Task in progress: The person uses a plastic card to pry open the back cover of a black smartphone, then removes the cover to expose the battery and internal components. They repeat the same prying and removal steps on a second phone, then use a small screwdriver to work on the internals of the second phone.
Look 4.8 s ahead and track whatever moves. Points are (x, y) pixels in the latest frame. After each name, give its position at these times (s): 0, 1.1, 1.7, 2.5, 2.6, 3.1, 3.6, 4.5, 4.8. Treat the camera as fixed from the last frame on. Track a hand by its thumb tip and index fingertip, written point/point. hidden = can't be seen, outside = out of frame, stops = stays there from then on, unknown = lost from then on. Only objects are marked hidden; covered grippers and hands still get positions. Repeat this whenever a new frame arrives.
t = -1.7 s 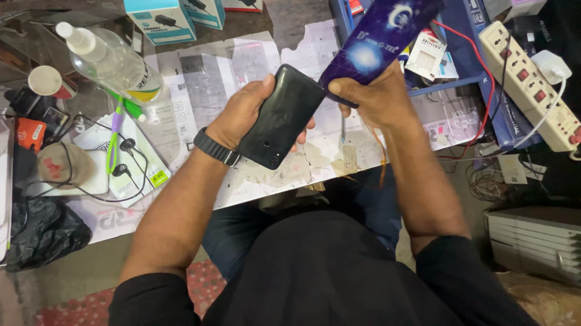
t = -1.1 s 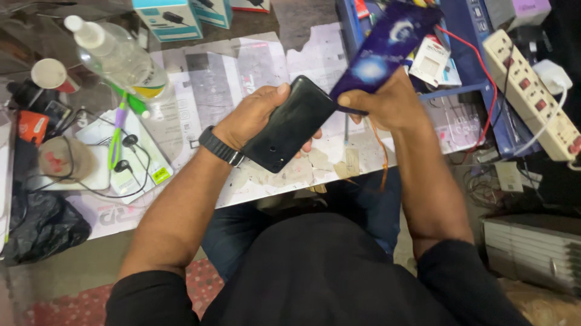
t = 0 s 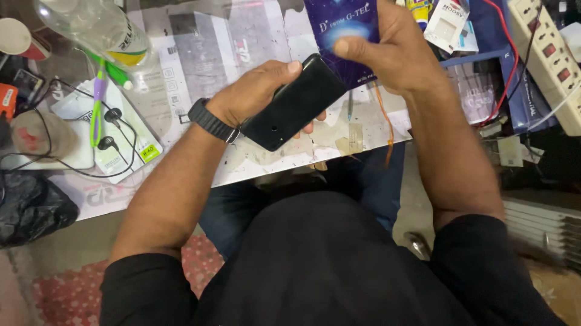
black smartphone: (293, 102) (299, 105) (296, 102) (285, 78) (284, 82) (287, 89) (276, 97) stops
purple plastic card: (343, 27) (319, 51) (370, 47) (416, 6) (404, 5) (365, 4) (340, 13) (345, 12) (341, 15)
left hand: (295, 63)/(324, 93) (301, 83)/(323, 96) (292, 81)/(320, 95) (264, 34)/(320, 57) (266, 39)/(319, 61) (269, 28)/(318, 62) (259, 21)/(303, 60) (270, 33)/(306, 68) (269, 30)/(299, 65)
right hand: (342, 49)/(340, 23) (341, 70)/(324, 52) (371, 69)/(400, 67) (357, 49)/(366, 36) (352, 49)/(357, 37) (335, 43)/(340, 34) (319, 45)/(322, 42) (321, 51)/(322, 47) (318, 49)/(321, 46)

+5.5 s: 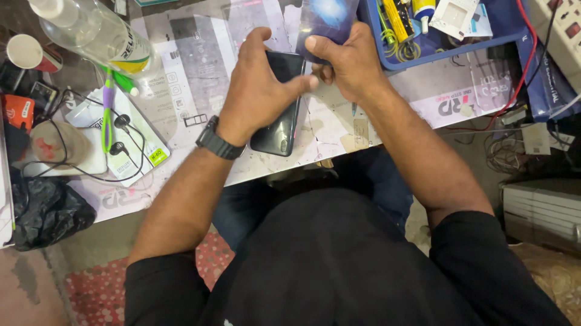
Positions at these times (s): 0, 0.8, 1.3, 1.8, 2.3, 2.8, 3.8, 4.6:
black smartphone: (278, 104) (279, 66) (274, 59) (274, 58) (274, 58) (271, 54) (275, 42) (271, 42)
purple plastic card: (329, 14) outside (325, 5) (326, 6) (325, 6) (330, 3) outside outside
left hand: (316, 81)/(265, 24) (293, 89)/(249, 13) (280, 79)/(266, 26) (282, 81)/(265, 24) (281, 81)/(264, 27) (286, 75)/(262, 24) (277, 80)/(254, 14) (273, 74)/(252, 13)
right hand: (309, 41)/(310, 44) (312, 33)/(316, 27) (307, 40)/(316, 38) (308, 39)/(314, 39) (308, 38)/(311, 38) (305, 32)/(307, 37) (327, 8)/(321, 26) (319, 21)/(317, 29)

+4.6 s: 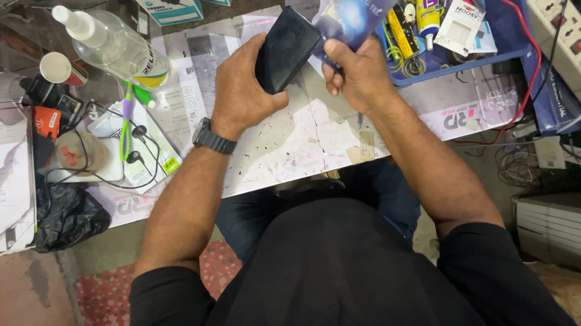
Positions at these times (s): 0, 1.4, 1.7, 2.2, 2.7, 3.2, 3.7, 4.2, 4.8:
black smartphone: (281, 59) (283, 55) (282, 54) (282, 55) (282, 54) (282, 53) (284, 53) (285, 52) (303, 78)
purple plastic card: (353, 16) (347, 22) (347, 22) (345, 25) (342, 26) (335, 29) (350, 22) (351, 17) (341, 15)
left hand: (283, 89)/(264, 32) (288, 90)/(264, 30) (291, 88)/(267, 30) (290, 88)/(262, 33) (290, 86)/(260, 32) (290, 83)/(262, 31) (292, 83)/(265, 30) (286, 89)/(268, 22) (284, 93)/(303, 52)
right hand: (327, 40)/(325, 46) (318, 48)/(315, 57) (320, 50)/(317, 61) (316, 52)/(318, 57) (314, 55)/(316, 62) (306, 63)/(309, 72) (323, 45)/(323, 51) (335, 38)/(333, 47) (340, 52)/(334, 40)

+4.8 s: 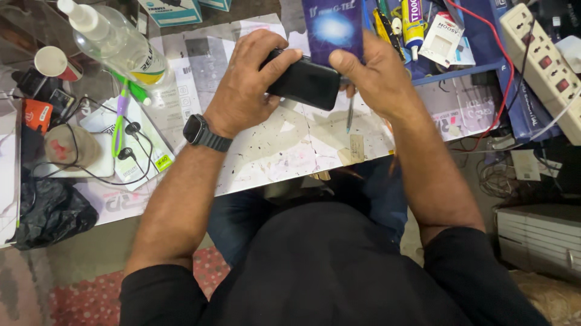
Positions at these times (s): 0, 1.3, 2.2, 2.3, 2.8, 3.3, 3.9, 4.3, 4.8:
black smartphone: (298, 80) (286, 80) (274, 56) (274, 60) (271, 59) (275, 61) (276, 61) (274, 63) (280, 70)
purple plastic card: (334, 22) (344, 22) (363, 17) (357, 19) (353, 30) (364, 31) (368, 36) stops
left hand: (278, 95)/(299, 55) (275, 69)/(268, 26) (289, 89)/(251, 5) (288, 89)/(253, 10) (290, 81)/(250, 15) (293, 82)/(256, 15) (294, 83)/(257, 17) (288, 87)/(254, 20) (298, 91)/(259, 32)
right hand: (333, 56)/(328, 45) (320, 58)/(320, 52) (320, 49)/(320, 49) (311, 57)/(316, 50) (302, 59)/(306, 58) (308, 53)/(311, 55) (313, 57)/(316, 59) (313, 61)/(317, 66) (315, 59)/(322, 57)

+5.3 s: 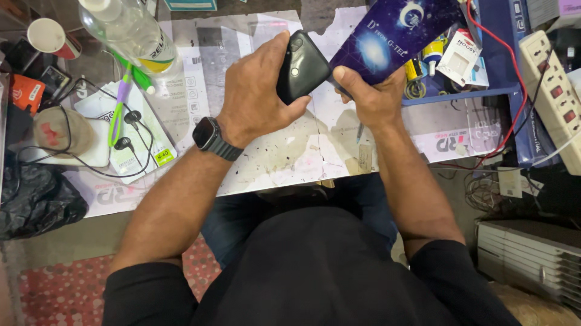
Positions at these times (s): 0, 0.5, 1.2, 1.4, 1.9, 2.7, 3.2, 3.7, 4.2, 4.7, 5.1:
black smartphone: (299, 73) (301, 80) (298, 79) (297, 77) (295, 78) (297, 78) (299, 80) (301, 82) (305, 85) (311, 94) (310, 96)
purple plastic card: (389, 38) (384, 36) (380, 39) (382, 39) (386, 44) (382, 44) (380, 45) (379, 43) (382, 44) (381, 38) (379, 40)
left hand: (305, 98)/(286, 29) (305, 106)/(291, 40) (303, 101)/(291, 39) (302, 98)/(291, 34) (305, 98)/(285, 42) (298, 97)/(288, 36) (298, 99)/(287, 39) (302, 102)/(291, 41) (306, 108)/(296, 46) (311, 119)/(306, 55) (310, 121)/(305, 58)

